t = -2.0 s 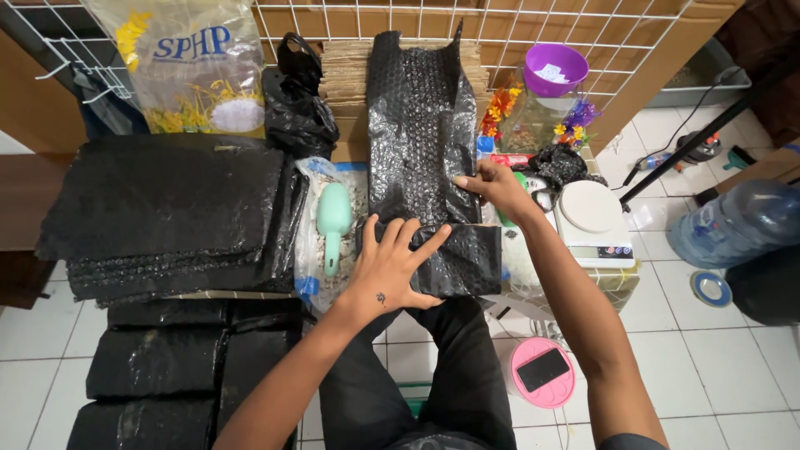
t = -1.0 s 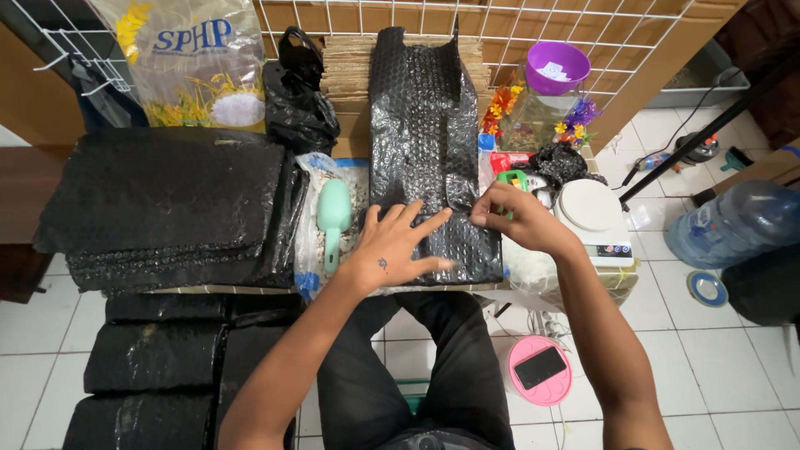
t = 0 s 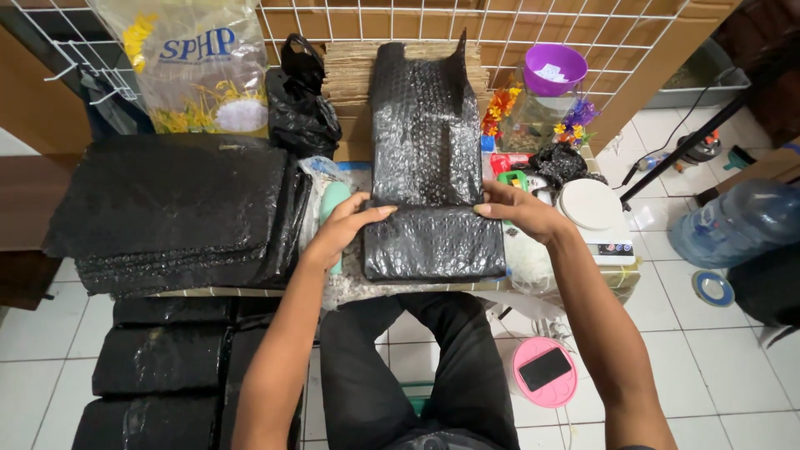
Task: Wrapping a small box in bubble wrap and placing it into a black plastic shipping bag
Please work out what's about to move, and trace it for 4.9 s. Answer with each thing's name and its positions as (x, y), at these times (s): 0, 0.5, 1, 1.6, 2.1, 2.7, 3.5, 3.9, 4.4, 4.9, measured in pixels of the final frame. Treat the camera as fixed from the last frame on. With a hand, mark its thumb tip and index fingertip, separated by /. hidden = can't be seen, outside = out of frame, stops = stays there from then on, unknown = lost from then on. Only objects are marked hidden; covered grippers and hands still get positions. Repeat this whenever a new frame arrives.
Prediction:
left hand: (376, 210)/(370, 202) (390, 213)/(385, 194) (393, 198)/(387, 186) (411, 258)/(393, 219) (412, 273)/(398, 233) (405, 271)/(392, 256) (384, 278)/(395, 261) (377, 270)/(394, 260) (388, 224)/(391, 207) (386, 204)/(385, 197)
right hand: (482, 211)/(473, 184) (475, 212)/(474, 200) (469, 196)/(472, 182) (485, 207)/(491, 199) (490, 230)/(483, 211) (484, 269)/(489, 245) (494, 258)/(487, 249) (489, 258)/(488, 250) (497, 218)/(486, 205) (496, 203)/(488, 198)

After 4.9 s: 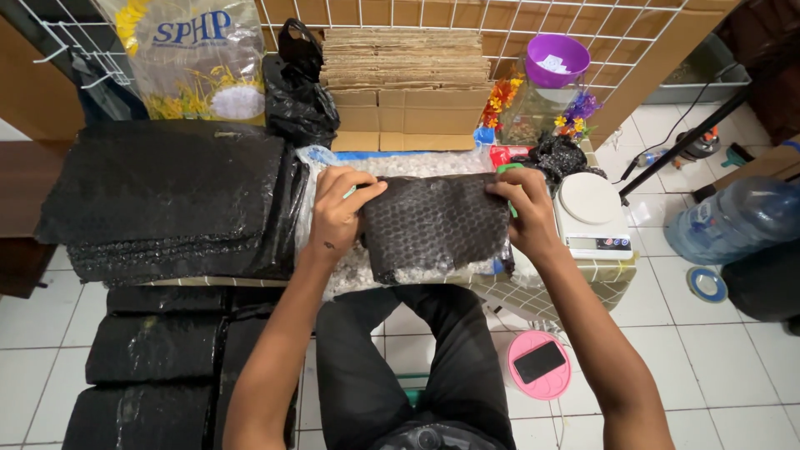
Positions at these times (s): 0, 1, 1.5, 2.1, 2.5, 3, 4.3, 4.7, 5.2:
left hand: (385, 194)/(383, 186) (364, 199)/(384, 191) (366, 181)/(382, 173) (389, 182)/(377, 193) (388, 211)/(388, 199) (370, 202)/(385, 197) (369, 221)/(398, 196) (372, 225)/(402, 202) (392, 198)/(400, 184)
right hand: (496, 194)/(488, 188) (503, 203)/(487, 187) (507, 188)/(488, 189) (501, 187)/(493, 183) (498, 189)/(483, 183) (487, 210)/(484, 197) (483, 232)/(472, 217) (487, 221)/(474, 211) (496, 194)/(481, 187)

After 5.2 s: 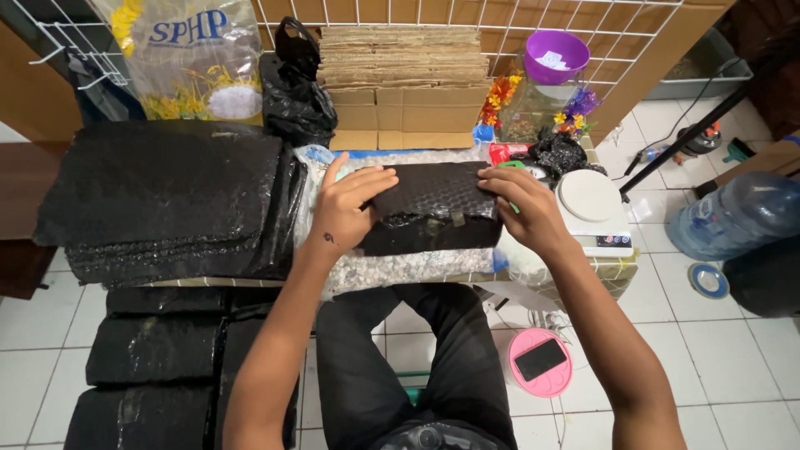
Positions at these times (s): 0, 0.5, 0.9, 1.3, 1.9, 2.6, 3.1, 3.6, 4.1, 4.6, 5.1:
small box wrapped in black bubble wrap: (430, 207) (427, 202) (424, 198) (424, 195) (424, 191) (423, 191) (423, 190) (424, 186) (418, 177) (415, 178) (400, 246)
left hand: (389, 196)/(397, 181) (377, 191)/(394, 186) (397, 216)/(391, 184) (396, 201)/(388, 183) (403, 201)/(410, 191) (436, 234)/(428, 191) (434, 242)/(427, 194) (420, 238)/(418, 190) (398, 220)/(395, 159) (392, 220)/(387, 164) (366, 240)/(348, 197)
right hand: (494, 191)/(479, 184) (486, 186)/(472, 184) (478, 205)/(469, 181) (466, 189)/(464, 169) (463, 193)/(441, 192) (467, 205)/(435, 207) (461, 207)/(434, 197) (461, 207)/(445, 199) (448, 212)/(455, 157) (456, 216)/(446, 157) (443, 243)/(432, 210)

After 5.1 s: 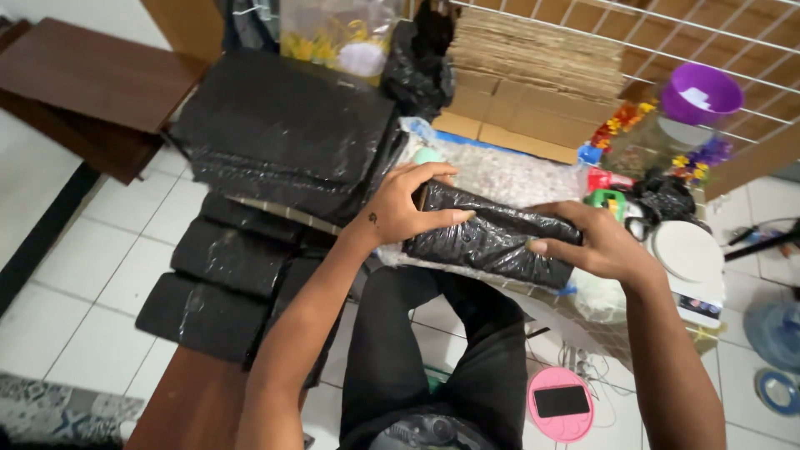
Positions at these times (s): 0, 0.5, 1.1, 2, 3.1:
small box wrapped in black bubble wrap: (491, 236) (409, 274) (212, 351) (211, 230) (208, 224)
left hand: (464, 220)/(458, 174) (254, 266)/(291, 203) (147, 366)/(126, 358) (166, 211)/(151, 224) (178, 212)/(150, 223)
right hand: (533, 247)/(530, 213) (458, 249)/(447, 255) (266, 320)/(273, 322) (268, 220)/(280, 222) (241, 225)/(281, 217)

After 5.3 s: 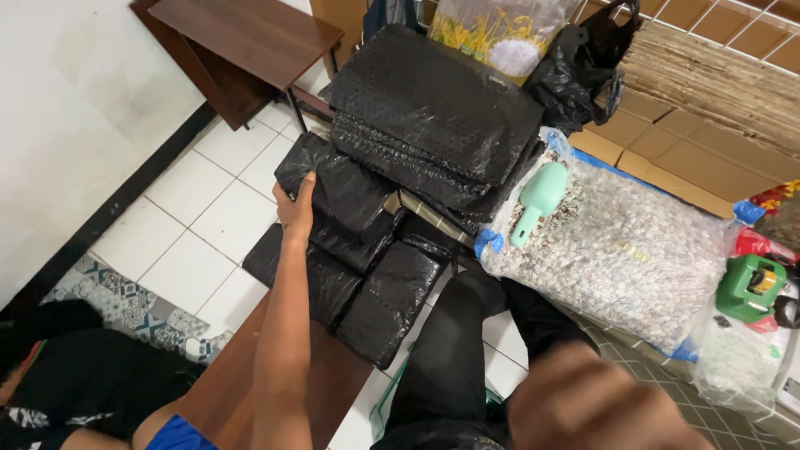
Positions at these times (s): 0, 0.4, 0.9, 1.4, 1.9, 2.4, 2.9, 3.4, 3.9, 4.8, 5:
small box wrapped in black bubble wrap: (335, 185) (336, 181) (314, 200) (307, 199) (306, 198) (294, 196) (336, 179) (338, 180) (342, 183) (433, 197) (433, 197)
left hand: (308, 172)/(284, 175) (315, 168)/(287, 173) (269, 192)/(260, 218) (289, 226)/(293, 256) (289, 224)/(296, 253) (253, 193)/(241, 214) (311, 159)/(287, 169) (313, 163)/(288, 170) (313, 163)/(288, 170) (458, 266)/(462, 267) outside
right hand: (539, 427)/outside (377, 217)/(394, 208) (352, 202)/(373, 190) (346, 170)/(360, 157) (345, 170)/(357, 157) (340, 219)/(355, 214) (366, 222)/(381, 218) (369, 223)/(386, 219) (373, 221)/(390, 216) (515, 268)/(504, 266) (579, 285)/(563, 284)

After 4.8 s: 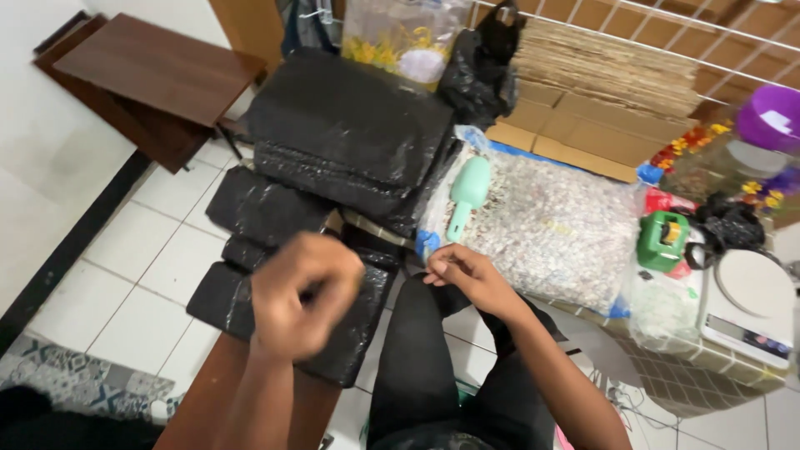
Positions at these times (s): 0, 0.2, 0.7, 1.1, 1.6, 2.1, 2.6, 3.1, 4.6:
left hand: (348, 277)/(353, 277) outside outside outside (651, 328)/(658, 305) (666, 297)/(658, 297) (662, 299)/(669, 294) (645, 317)/(651, 304) (655, 318)/(650, 318)
right hand: (438, 264)/(430, 264) (496, 268)/(484, 270) (601, 298)/(585, 296) (678, 303)/(668, 301) (681, 334)/(673, 333) (655, 325)/(664, 301) (645, 313)/(649, 305) (657, 310)/(660, 306) (627, 329)/(629, 319)

